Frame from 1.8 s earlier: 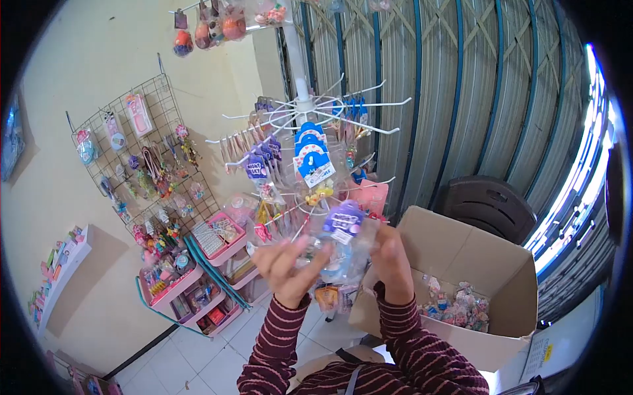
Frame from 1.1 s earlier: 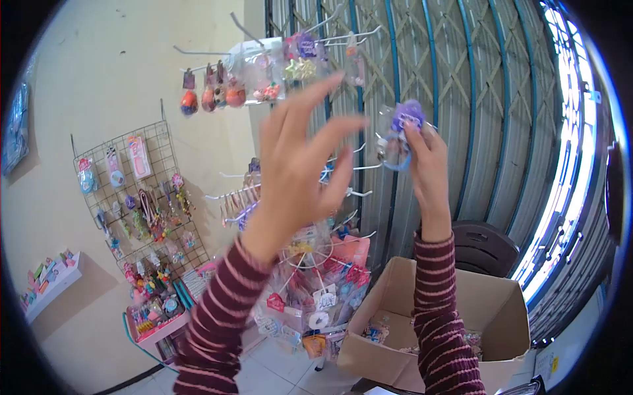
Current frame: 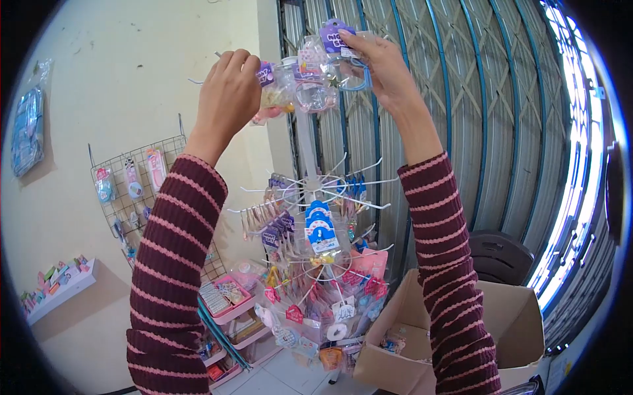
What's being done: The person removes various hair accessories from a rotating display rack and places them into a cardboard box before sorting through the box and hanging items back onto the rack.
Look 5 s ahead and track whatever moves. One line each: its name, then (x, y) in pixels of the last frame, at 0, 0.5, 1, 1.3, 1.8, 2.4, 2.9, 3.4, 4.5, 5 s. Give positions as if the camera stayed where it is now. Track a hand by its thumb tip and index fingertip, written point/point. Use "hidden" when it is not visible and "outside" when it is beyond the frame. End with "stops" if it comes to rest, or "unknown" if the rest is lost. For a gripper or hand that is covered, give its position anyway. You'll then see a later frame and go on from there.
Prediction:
purple-card packet of blue hair ties: (344, 57) (326, 70) hidden hidden hidden hidden hidden (333, 80) stops
purple-card packet with pink charm: hidden hidden hidden hidden hidden (404, 330) (446, 274) (431, 257) (362, 57) (387, 51)
blue-card packet with green charm: hidden hidden hidden hidden hidden (389, 347) (422, 285) (367, 313) (217, 189) (248, 36)
left hand: (251, 76)/(254, 67) (245, 76)/(251, 72) (134, 306)/(117, 300) (367, 336)/(349, 322) (407, 334)/(405, 327) (391, 348)/(388, 341) (422, 290)/(420, 285) (381, 320)/(365, 321) (213, 182)/(223, 186) (244, 20)/(253, 26)
right hand: (347, 35)/(339, 39) (325, 48)/(319, 52) (419, 148)/(428, 118) (444, 269)/(436, 269) (417, 323)/(414, 323) (406, 333)/(408, 335) (445, 279)/(446, 275) (433, 255)/(436, 251) (363, 62)/(363, 37) (390, 52)/(381, 33)

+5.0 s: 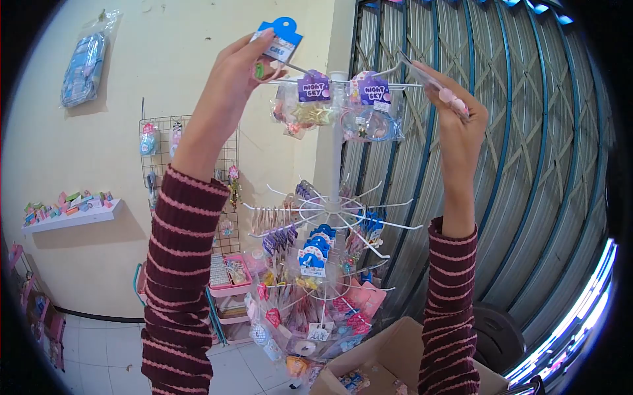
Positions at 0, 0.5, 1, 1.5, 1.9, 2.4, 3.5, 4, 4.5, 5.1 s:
purple-card packet with pink charm: (438, 89) (431, 87) (426, 97) (374, 109) (379, 128) (379, 128) (379, 128) (379, 128) (379, 128) hidden
blue-card packet with green charm: (274, 49) (293, 56) (293, 56) (286, 64) (263, 290) (263, 317) (271, 314) (256, 301) (289, 278) (284, 273)
left hand: (267, 33)/(284, 38) (295, 42)/(305, 50) (294, 41)/(305, 52) (279, 53)/(291, 52) (248, 282)/(263, 264) (254, 311)/(267, 303) (264, 311)/(274, 304) (247, 294)/(257, 292) (285, 267)/(293, 272) (285, 261)/(289, 270)
right hand: (434, 94)/(426, 68) (432, 93)/(424, 71) (429, 110)/(418, 87) (392, 149)/(380, 124) (376, 281)/(376, 258) (410, 241)/(414, 220) (315, 289)/(313, 263) (332, 275)/(330, 256) (422, 238)/(407, 231) (422, 236)/(408, 232)

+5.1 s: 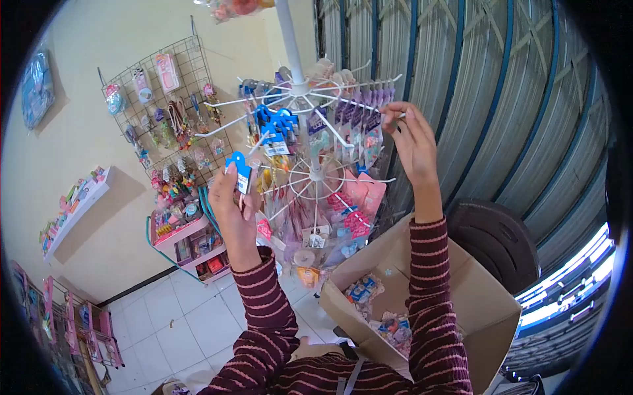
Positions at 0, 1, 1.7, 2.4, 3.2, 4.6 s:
white rotating display rack: (304, 109) (302, 108) (302, 108) (302, 108) (302, 108) (266, 105)
blue-card packet with green charm: (239, 180) hidden hidden (274, 137) (274, 137) hidden
blue-card packet of pink bow accessories: hidden hidden (367, 294) (428, 248) (292, 263) (199, 182)
blue-card packet of peach accessories: hidden hidden hidden (415, 257) (275, 266) (218, 255)
left hand: (230, 166)/(239, 175) (384, 272)/(383, 270) (357, 293)/(359, 284) (425, 259)/(412, 223) (274, 261)/(294, 269) (210, 245)/(227, 234)
right hand: (412, 111)/(391, 107) (386, 288)/(384, 284) (366, 300)/(368, 292) (426, 258)/(428, 253) (294, 264)/(291, 236) (206, 178)/(193, 97)

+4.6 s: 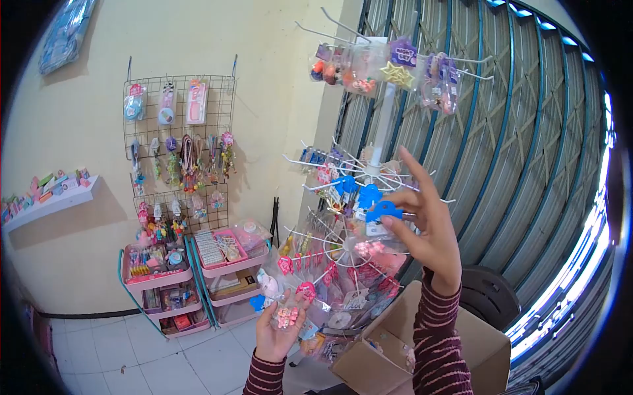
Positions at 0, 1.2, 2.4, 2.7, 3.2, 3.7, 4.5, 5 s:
white rotating display rack: (370, 178) (374, 190) (368, 187) stops
blue-card packet of pink bow accessories: (378, 229) (358, 323) (395, 275) (353, 287) (338, 223) (318, 212) stops
blue-card packet of peach accessories: (279, 313) (269, 310) (262, 304) (267, 306) (250, 307) (245, 306) stops
left hand: (274, 302)/(289, 292) (263, 299)/(277, 292) (253, 293)/(266, 287) (255, 295)/(270, 287) (241, 296)/(255, 290) (236, 296)/(250, 290) stops
right hand: (385, 226)/(406, 159) (364, 310)/(360, 299) (406, 266)/(431, 222) (355, 281)/(373, 229) (342, 213)/(344, 180) (320, 200)/(322, 189) (323, 200)/(327, 188) (319, 204)/(323, 190)

